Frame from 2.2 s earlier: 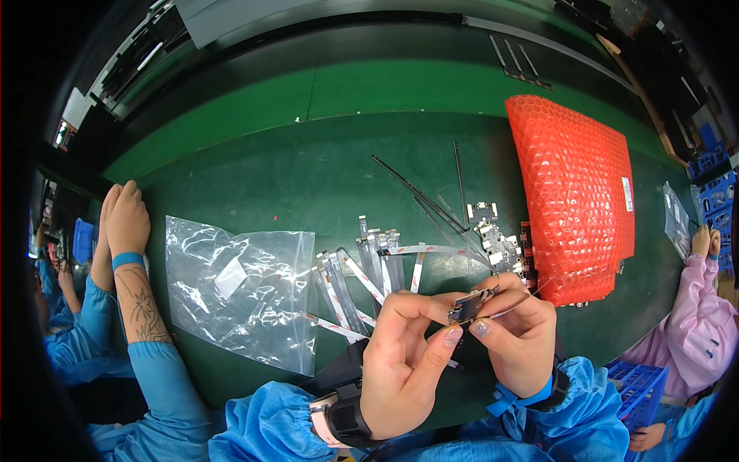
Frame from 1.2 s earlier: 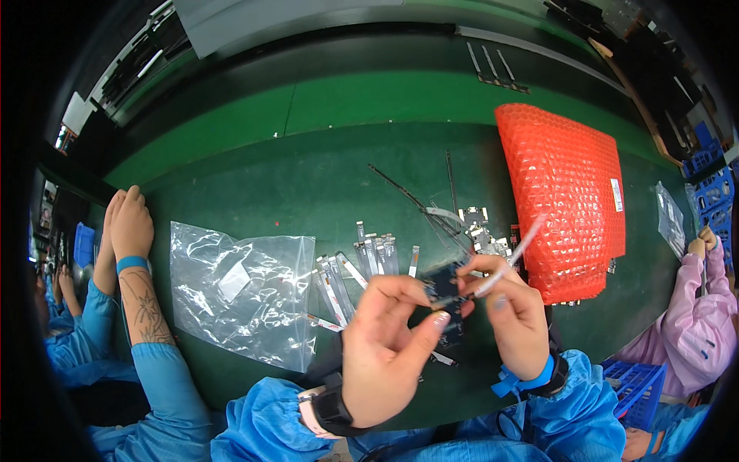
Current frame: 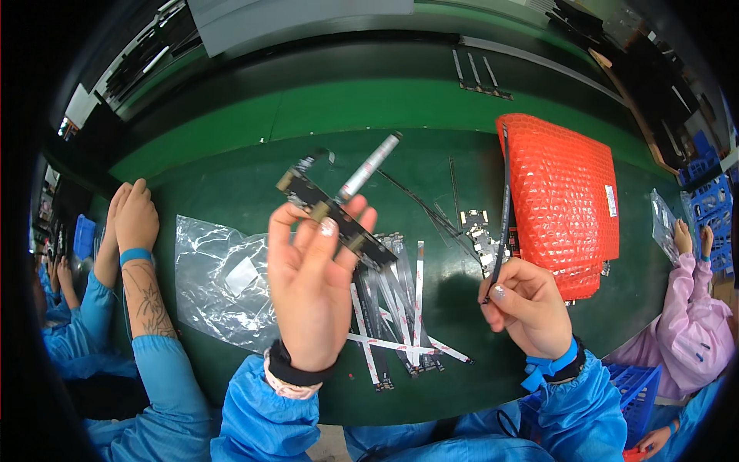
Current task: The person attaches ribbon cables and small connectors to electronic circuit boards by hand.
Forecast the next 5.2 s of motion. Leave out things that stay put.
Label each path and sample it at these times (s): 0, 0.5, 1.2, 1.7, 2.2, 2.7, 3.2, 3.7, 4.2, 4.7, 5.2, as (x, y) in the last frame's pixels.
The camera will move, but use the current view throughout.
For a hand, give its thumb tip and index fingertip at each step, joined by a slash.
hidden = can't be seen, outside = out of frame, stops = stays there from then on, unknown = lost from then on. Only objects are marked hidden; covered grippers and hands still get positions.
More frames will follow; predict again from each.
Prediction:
black circuit board with attached ribbon cables: (335, 217) (411, 271) (417, 276) (419, 278) (424, 270) (417, 284) (426, 268) (435, 267) (449, 268) (450, 272) (442, 287)
black ribbon cable: (506, 208) (513, 298) (529, 260) (532, 264) (545, 285) (528, 286) (535, 266) (534, 280) (526, 267) (520, 268) (507, 258)
left hand: (327, 223)/(313, 201) (408, 283)/(392, 257) (414, 292)/(389, 257) (423, 297)/(394, 267) (443, 313)/(407, 259) (440, 310)/(403, 250) (437, 312)/(396, 251) (426, 305)/(375, 239) (443, 311)/(389, 245) (448, 315)/(396, 250) (444, 319)/(400, 259)
right hand: (494, 297)/(490, 291) (463, 301)/(462, 285) (456, 309)/(464, 288) (453, 307)/(462, 289) (460, 305)/(471, 290) (456, 308)/(459, 286) (456, 308)/(459, 289) (460, 310)/(459, 292) (473, 305)/(471, 289) (472, 304)/(473, 287) (459, 305)/(458, 294)

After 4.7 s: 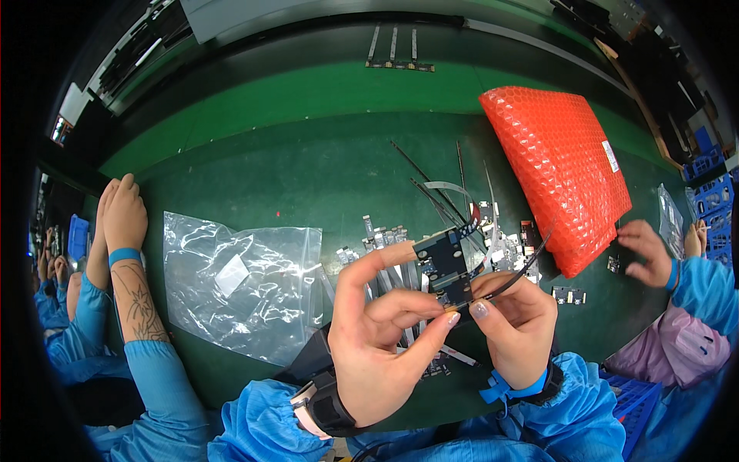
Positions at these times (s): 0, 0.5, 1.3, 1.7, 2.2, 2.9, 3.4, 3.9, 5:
black circuit board with attached ribbon cables: (448, 271) (441, 288) (396, 289) (381, 295) (246, 101) (238, 117) stops
black ribbon cable: (525, 268) (513, 257) (485, 230) (449, 209) (260, 81) (259, 88) stops
small circuit board with white ribbon cable: (615, 256) (615, 256) (615, 256) (615, 256) (615, 256) (613, 308) (635, 394) (613, 317) (436, 252)
white ribbon cable: (456, 353) (456, 353) (456, 353) (456, 353) (456, 353) (456, 353) (456, 353) (456, 353) (456, 339)
left hand: (444, 323)/(386, 250) (440, 327)/(391, 260) (415, 317)/(371, 230) (396, 323)/(355, 220) (236, 98)/(225, 90) (230, 104)/(199, 88) (498, 354)/(522, 253) (442, 339)/(442, 276) (393, 292)/(367, 235)
right hand: (471, 310)/(473, 292) (457, 311)/(456, 299) (448, 313)/(450, 306) (446, 342)/(446, 304) (623, 292)/(624, 275) (565, 339)/(576, 324) (586, 369)/(592, 345) (511, 366)/(519, 368) (482, 345)/(489, 342)

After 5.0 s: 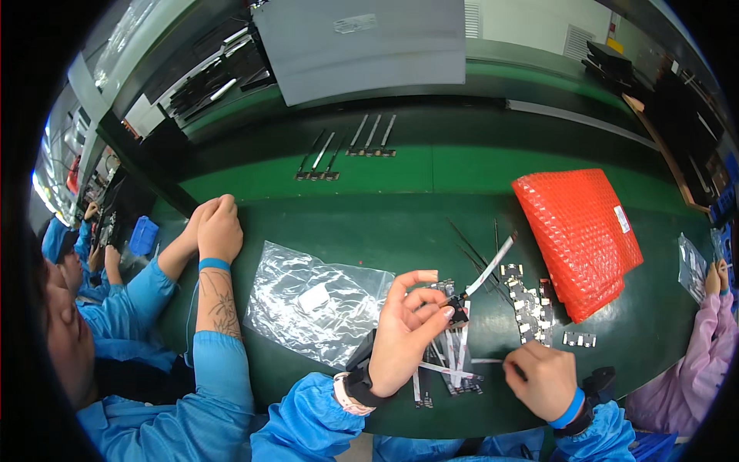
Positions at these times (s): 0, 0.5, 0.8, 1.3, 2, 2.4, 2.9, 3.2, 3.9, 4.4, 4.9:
small circuit board with white ribbon cable: (479, 281) (451, 267) (454, 280) (447, 329) stops
white ribbon cable: (490, 360) (499, 319) (513, 322) (493, 305) (503, 305) (483, 330) (463, 340) (466, 343) (463, 342) (463, 340) (453, 346)
left hand: (448, 314)/(434, 275) (415, 283)/(399, 249) (416, 284)/(400, 251) (443, 314)/(435, 268) (461, 317)/(457, 289) (447, 337)/(439, 283) (195, 206)/(195, 191) (202, 200)/(206, 194) (251, 188)/(240, 180) (258, 194)/(247, 189) (246, 197)/(239, 195)
right hand: (509, 369)/(515, 366) (549, 318)/(549, 307) (577, 311)/(576, 299) (554, 287)/(550, 276) (556, 290)/(554, 281) (516, 321)/(511, 314) (509, 318)/(505, 310) (512, 314)/(509, 309) (512, 314)/(509, 308) (516, 315)/(512, 310) (511, 324)/(507, 318)

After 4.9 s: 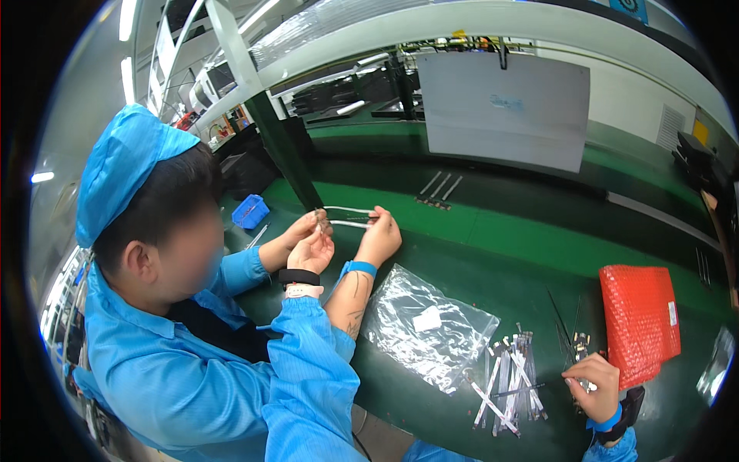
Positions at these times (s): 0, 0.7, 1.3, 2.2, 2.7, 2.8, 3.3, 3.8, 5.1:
white ribbon cable: (525, 388) (519, 389) (547, 381) (575, 370) (576, 384) (575, 384) (565, 385) (568, 382) (543, 336)
left hand: (378, 223)/(372, 220) (500, 334)/(501, 316) (503, 334)/(506, 323) (522, 397)/(523, 377) (518, 388)/(517, 360) (517, 387)/(516, 357) (512, 386)/(511, 357) (508, 384)/(504, 352) (504, 365)/(498, 329)
right hand: (570, 381)/(570, 375) (558, 392)/(557, 385) (562, 386)/(564, 381) (556, 383)/(555, 381) (585, 383)/(579, 380) (584, 383)/(577, 382) (584, 385)/(579, 380) (586, 384)/(581, 376) (599, 380)/(599, 367)

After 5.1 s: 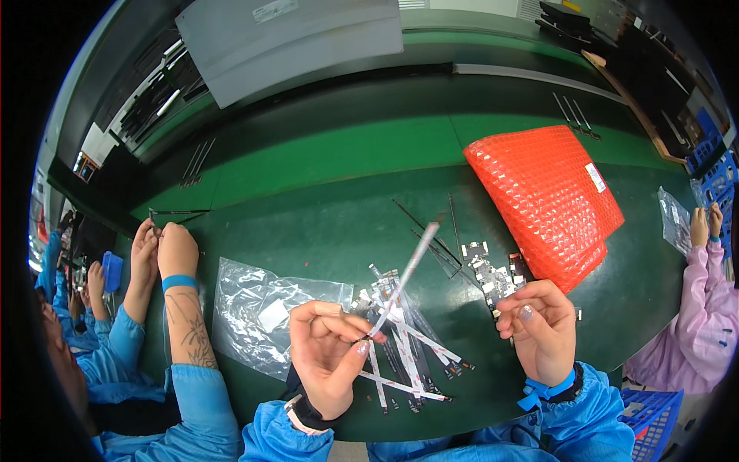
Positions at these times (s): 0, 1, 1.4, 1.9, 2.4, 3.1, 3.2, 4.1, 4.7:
white ribbon cable: (403, 281) (449, 305) (459, 317) (479, 319) (547, 242) (546, 264) (546, 267) stops
left hand: (364, 344)/(329, 298) (377, 350)/(351, 304) (384, 353)/(359, 307) (397, 358)/(381, 318) (476, 268)/(459, 228) (478, 298)/(460, 235) (478, 298)/(464, 235) (479, 313)/(481, 274) (478, 313)/(479, 275)
right hand: (524, 310)/(518, 290) (484, 333)/(474, 321) (501, 319)/(482, 306) (507, 310)/(495, 302) (591, 239)/(583, 231) (601, 245)/(588, 243) (601, 245)/(587, 244) (604, 244)/(595, 230) (597, 243)/(594, 234)

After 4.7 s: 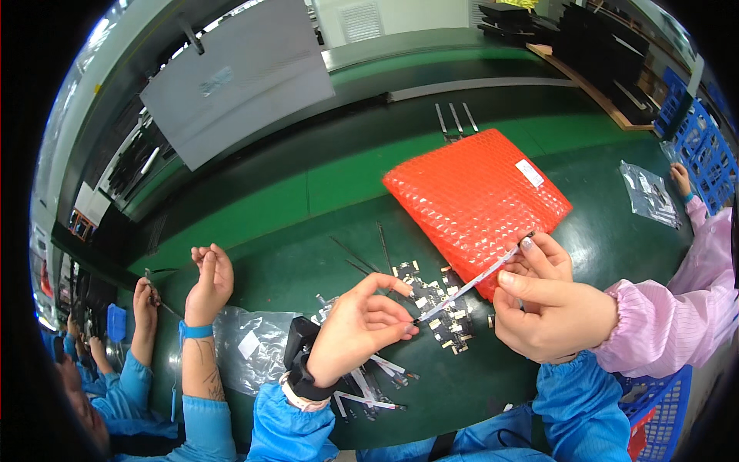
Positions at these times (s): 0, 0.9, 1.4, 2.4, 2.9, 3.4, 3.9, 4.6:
white ribbon cable: (473, 282) (521, 241) hidden hidden hidden (365, 348) (413, 322) (451, 294)
black circuit board with white connectors: hidden hidden hidden (442, 308) (376, 277) (325, 292) (309, 280) (375, 278)
left hand: (406, 327)/(406, 293) (428, 324)/(425, 294) (376, 300)/(375, 271) (422, 310)/(434, 292) (386, 293)/(354, 238) (328, 302)/(302, 266) (308, 286)/(278, 250) (380, 276)/(389, 271)
right hand: (531, 244)/(529, 235) (586, 230)/(569, 207) (579, 215)/(559, 196) (537, 237)/(522, 233) (516, 253)/(501, 251) (391, 369)/(405, 353) (447, 344)/(443, 335) (488, 317)/(479, 309)

